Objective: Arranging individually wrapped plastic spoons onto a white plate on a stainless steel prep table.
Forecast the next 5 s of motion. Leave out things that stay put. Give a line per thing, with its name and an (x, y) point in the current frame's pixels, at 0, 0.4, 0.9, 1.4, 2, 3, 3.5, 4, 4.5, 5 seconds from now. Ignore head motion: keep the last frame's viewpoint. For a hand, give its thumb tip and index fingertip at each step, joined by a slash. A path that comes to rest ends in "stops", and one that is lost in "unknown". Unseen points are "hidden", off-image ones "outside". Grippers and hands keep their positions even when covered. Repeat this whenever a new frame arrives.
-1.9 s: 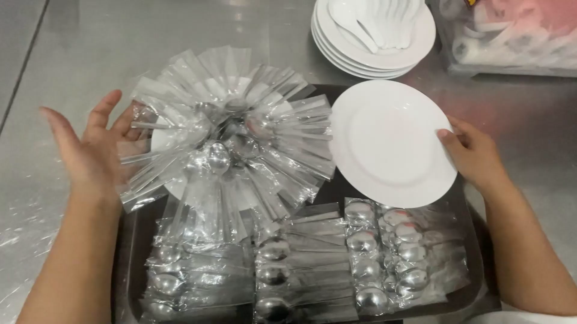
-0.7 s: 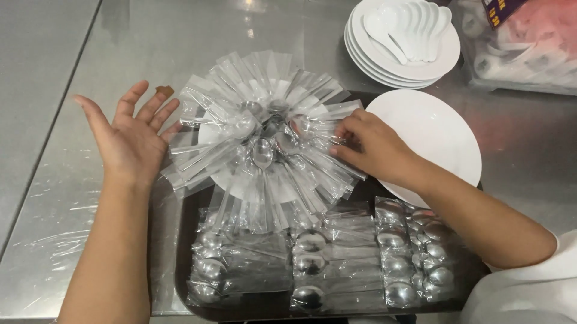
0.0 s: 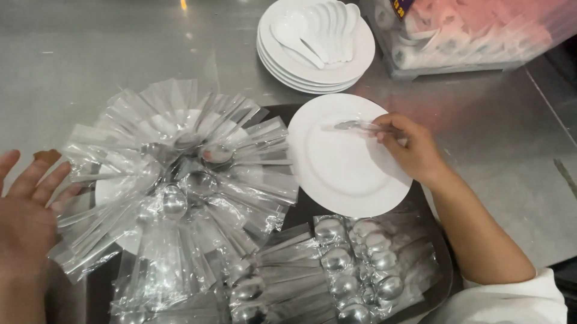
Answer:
plastic-wrapped silver spoon: (362, 128) (352, 130) (348, 123) (345, 118) (350, 122) stops
plastic-wrapped silver spoon: hidden hidden hidden hidden (248, 170) (351, 127) (352, 143) stops
left hand: outside/(17, 153) (35, 183)/(20, 155) outside/(21, 152) outside/(9, 152) (7, 159)/(15, 159) (29, 176)/(35, 175) (31, 172)/(40, 173) (36, 168)/(12, 155) (14, 175)/outside (29, 182)/(13, 150)
right hand: (381, 133)/(375, 126) (368, 132)/(358, 129) (362, 136)/(355, 136) (378, 116)/(370, 115) (239, 191)/(249, 169) (380, 136)/(368, 129) (374, 147)/(352, 145) (372, 152)/(351, 142) (370, 150)/(355, 133) (371, 151)/(357, 134)

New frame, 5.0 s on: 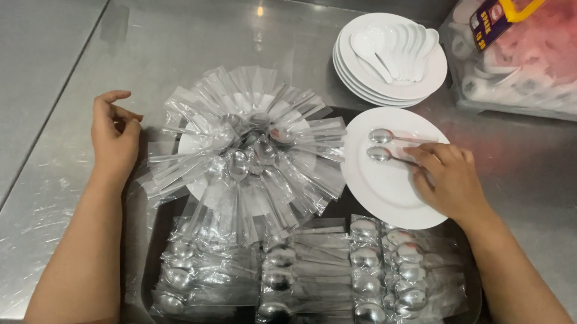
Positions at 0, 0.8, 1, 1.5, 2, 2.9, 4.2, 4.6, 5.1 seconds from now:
plastic-wrapped silver spoon: hidden (306, 133) (304, 131) (341, 133) (402, 165) (399, 174) hidden (399, 175) (399, 175)
plastic-wrapped silver spoon: hidden hidden hidden hidden hidden hidden (327, 162) (410, 186) (398, 187)
left hand: (128, 124)/(126, 97) (105, 111)/(96, 90) (115, 106)/(108, 92) (112, 105)/(109, 93) (111, 104)/(108, 89) (109, 103)/(104, 90) (107, 107)/(104, 95) (108, 111)/(106, 97) (108, 105)/(109, 93)
right hand: (418, 171)/(408, 152) (334, 136)/(320, 125) (310, 140)/(308, 124) (355, 133)/(358, 132) (430, 179)/(422, 173) (437, 191)/(416, 190) (337, 168)/(340, 164) (421, 200)/(421, 199) (409, 199)/(397, 191)

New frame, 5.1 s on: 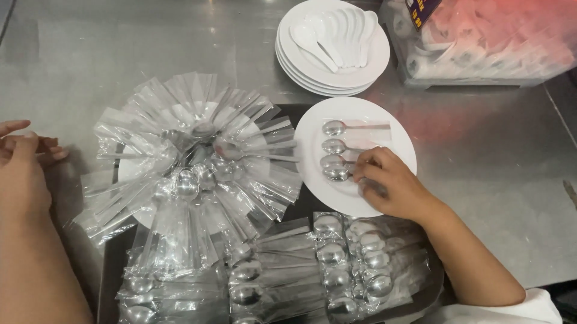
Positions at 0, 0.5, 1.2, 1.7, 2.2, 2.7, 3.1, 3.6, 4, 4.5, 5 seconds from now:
plastic-wrapped silver spoon: hidden (251, 150) (250, 145) (320, 127) (355, 125) (351, 137) stops
plastic-wrapped silver spoon: hidden hidden hidden hidden hidden (254, 139) (254, 139) (256, 138) (283, 127) (354, 118) (355, 128)
right hand: (366, 185)/(354, 179) (358, 171)/(351, 170) (257, 158)/(263, 144) (324, 132)/(327, 127) (369, 133)/(358, 126) (365, 144)/(347, 141) (383, 136)/(371, 135) (256, 146)/(265, 131) (284, 133)/(285, 132) (374, 126)/(353, 120) (376, 137)/(351, 127)

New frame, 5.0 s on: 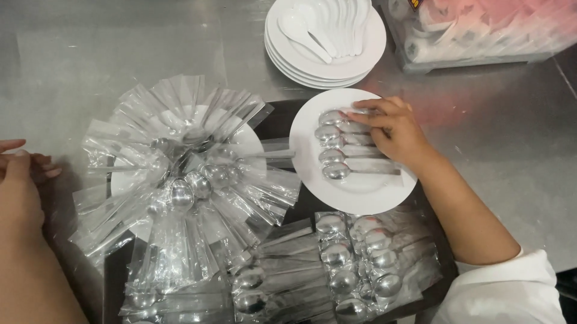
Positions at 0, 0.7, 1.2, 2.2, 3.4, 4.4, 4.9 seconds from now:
plastic-wrapped silver spoon: hidden (254, 145) (253, 145) (367, 112) (358, 170) stops
plastic-wrapped silver spoon: hidden hidden hidden (256, 155) (256, 155) (250, 150) (354, 109)
left hand: (23, 160)/(25, 142) (23, 148)/(24, 141) (22, 148)/(21, 140) (19, 152)/(23, 139) (21, 151)/(25, 143) (25, 146)/(29, 137) (29, 146)/(32, 137)
right hand: (377, 126)/(350, 118) (394, 112)/(366, 110) (259, 156)/(264, 141) (394, 123)/(385, 111) (379, 173)/(357, 168) (270, 157)/(263, 143) (370, 115)/(371, 112)

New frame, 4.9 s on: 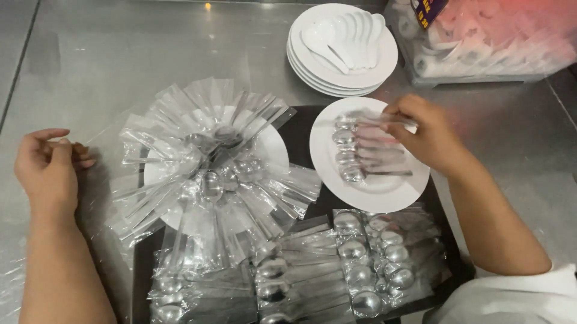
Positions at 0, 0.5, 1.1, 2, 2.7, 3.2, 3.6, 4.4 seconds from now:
plastic-wrapped silver spoon: (374, 120) (371, 153) (371, 156) hidden hidden hidden (373, 158) (373, 158)
plastic-wrapped silver spoon: hidden hidden hidden (284, 176) (290, 150) (290, 154) (346, 125) (372, 140)
right hand: (388, 126)/(389, 123) (391, 150)/(370, 148) (377, 155)/(365, 154) (324, 170)/(317, 163) (322, 158)/(326, 157) (320, 160)/(326, 158) (381, 118)/(392, 113) (395, 136)/(399, 137)

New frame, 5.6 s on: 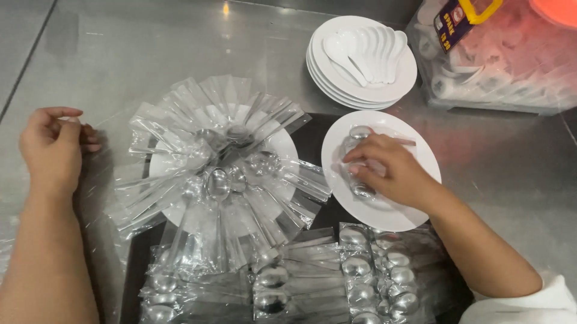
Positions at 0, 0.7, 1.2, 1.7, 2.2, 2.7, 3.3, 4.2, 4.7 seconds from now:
plastic-wrapped silver spoon: (296, 177) (331, 133) (389, 123) (382, 137) stops
plastic-wrapped silver spoon: hidden hidden hidden hidden (289, 182) (289, 182) (289, 182) (388, 157) (382, 185)
right hand: (353, 170)/(347, 163) (363, 138)/(370, 136) (415, 135)/(407, 131) (404, 141)/(395, 144) (403, 143)/(388, 136) (389, 152)/(376, 142) (334, 182)/(318, 161) (439, 165)/(436, 163) (424, 187)/(414, 194)

